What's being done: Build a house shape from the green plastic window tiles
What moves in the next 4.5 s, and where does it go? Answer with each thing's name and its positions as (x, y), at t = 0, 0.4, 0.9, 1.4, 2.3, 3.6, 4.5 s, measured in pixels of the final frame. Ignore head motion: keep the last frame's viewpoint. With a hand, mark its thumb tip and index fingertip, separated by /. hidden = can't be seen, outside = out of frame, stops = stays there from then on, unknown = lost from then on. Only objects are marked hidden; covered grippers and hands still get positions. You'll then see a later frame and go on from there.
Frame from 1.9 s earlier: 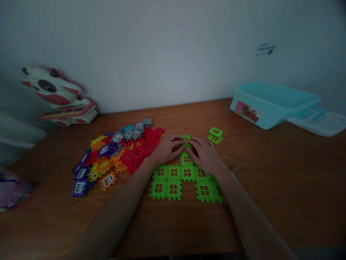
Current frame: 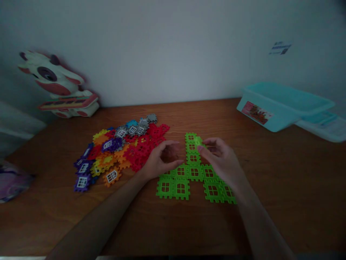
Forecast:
green window tile: hidden (177, 153) (170, 144) (170, 145) (177, 146) (180, 146) (180, 148)
green window tile: (198, 142) (206, 141) (215, 139) (212, 141) (206, 146) stops
left hand: (182, 162)/(178, 145) (178, 164)/(180, 146) (171, 146)/(172, 134) (173, 145)/(173, 144) (178, 149)/(175, 138) (181, 146)/(182, 140) (186, 151)/(187, 145)
right hand: (199, 146)/(203, 145) (176, 159)/(182, 154) (215, 138)/(211, 141) (211, 141)/(212, 135) (206, 145)/(205, 138) (203, 146)/(204, 139) (201, 144)/(203, 140)

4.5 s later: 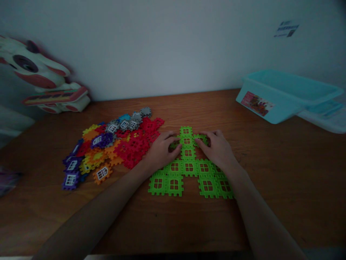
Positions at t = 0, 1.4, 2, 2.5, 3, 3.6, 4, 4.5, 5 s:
green window tile assembly: (189, 167) (189, 167) (189, 167) (198, 163) (200, 161) stops
green window tile: (174, 142) (174, 141) (173, 143) (171, 146) (174, 147) (171, 157) (171, 159) (169, 157) (169, 156)
green window tile: (200, 139) (200, 139) (198, 140) (193, 135) (194, 135) (189, 139) (188, 140) stops
left hand: (180, 145)/(182, 140) (180, 146)/(183, 141) (180, 145)/(181, 140) (179, 145)/(180, 142) (180, 215)/(198, 176) (184, 214)/(198, 184) (189, 200)/(199, 187) (191, 189)/(197, 178) (190, 185)/(196, 179)
right hand: (197, 138)/(200, 133) (194, 135)/(199, 134) (196, 134)/(201, 133) (219, 148)/(225, 146) (215, 156)/(228, 146) (221, 149)/(224, 146) (223, 150)/(220, 148) (219, 152)/(219, 157) (219, 152)/(212, 151)

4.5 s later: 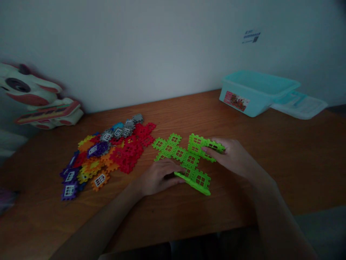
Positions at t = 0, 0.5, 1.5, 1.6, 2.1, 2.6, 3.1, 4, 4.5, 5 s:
green window tile assembly: (190, 160) (189, 159) (187, 160) (187, 160) (187, 160) (184, 162) (179, 163) (178, 157) stops
green window tile: (161, 157) (160, 156) (159, 156) (159, 156) (158, 155) (154, 154) (152, 155) (165, 139) (162, 141) (161, 140)
green window tile: (175, 139) (174, 138) (172, 139) (172, 139) (171, 139) (172, 140) (169, 139) (187, 135) (184, 136) (182, 136)
left hand: (182, 182)/(187, 172) (181, 179)/(186, 173) (181, 181)/(184, 173) (182, 183)/(184, 173) (180, 176)/(183, 171) (173, 161)/(178, 157) (191, 197)/(176, 160) (177, 183)/(172, 145) (181, 184)/(177, 148) (182, 184)/(178, 149)
right hand: (204, 146)/(205, 151) (203, 146)/(198, 147) (200, 148)/(193, 143) (200, 148)/(193, 144) (199, 148)/(192, 143) (194, 163)/(184, 143) (189, 176)/(179, 143) (187, 182)/(181, 142) (188, 180)/(183, 144) (189, 179)/(182, 147)

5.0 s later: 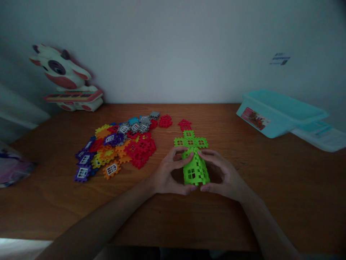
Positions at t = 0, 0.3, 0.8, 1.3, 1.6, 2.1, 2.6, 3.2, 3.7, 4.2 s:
right hand: (201, 188)/(199, 155) (200, 188)/(197, 156) (210, 172)/(197, 158) (201, 160)/(198, 157) (201, 159)/(196, 157) (201, 159)/(196, 155) (203, 157)/(197, 150) (200, 191)/(198, 149) (205, 183)/(198, 150) (205, 181)/(199, 152)

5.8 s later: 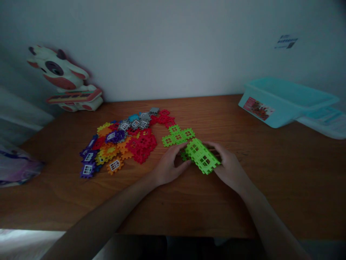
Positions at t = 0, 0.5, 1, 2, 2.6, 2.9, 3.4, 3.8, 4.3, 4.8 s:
green window tile assembly: (198, 153) (199, 155) (203, 157) (200, 159) (193, 162) (190, 161) (190, 166) (190, 167) (186, 166) (189, 158)
left hand: (190, 162)/(189, 144) (186, 159)/(188, 157) (188, 162)/(189, 158) (190, 156)/(188, 161) (187, 154)/(187, 159) (186, 152)/(186, 156) (189, 161)/(189, 167) (189, 163)/(190, 165) (191, 162)/(188, 162) (199, 189)/(187, 138)
right hand: (210, 160)/(201, 143) (209, 158)/(203, 144) (216, 159)/(208, 152) (214, 162)/(201, 144) (211, 165)/(196, 149) (210, 166)/(193, 149) (202, 167)/(191, 151) (200, 168)/(189, 152) (198, 170)/(185, 151) (201, 161)/(188, 147)

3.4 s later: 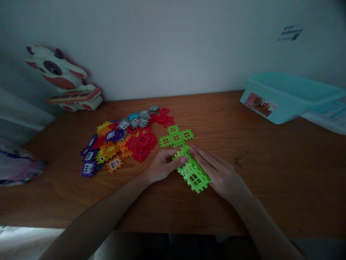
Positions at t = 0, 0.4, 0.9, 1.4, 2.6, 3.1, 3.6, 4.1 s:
green window tile assembly: (190, 164) (189, 165) (185, 164) (188, 156) (186, 150) (189, 154) (191, 156) (191, 151)
left hand: (188, 159)/(188, 165) (188, 160)/(190, 163) (190, 160)/(187, 160) (199, 187)/(186, 136) (181, 173)/(183, 136) (183, 182)/(183, 140) (185, 185)/(182, 143) (187, 171)/(179, 140)
right hand: (202, 165)/(190, 149) (200, 166)/(188, 149) (197, 168)/(184, 148) (200, 159)/(187, 144) (201, 157)/(195, 141) (211, 165)/(201, 145) (212, 171)/(201, 142) (210, 162)/(201, 142)

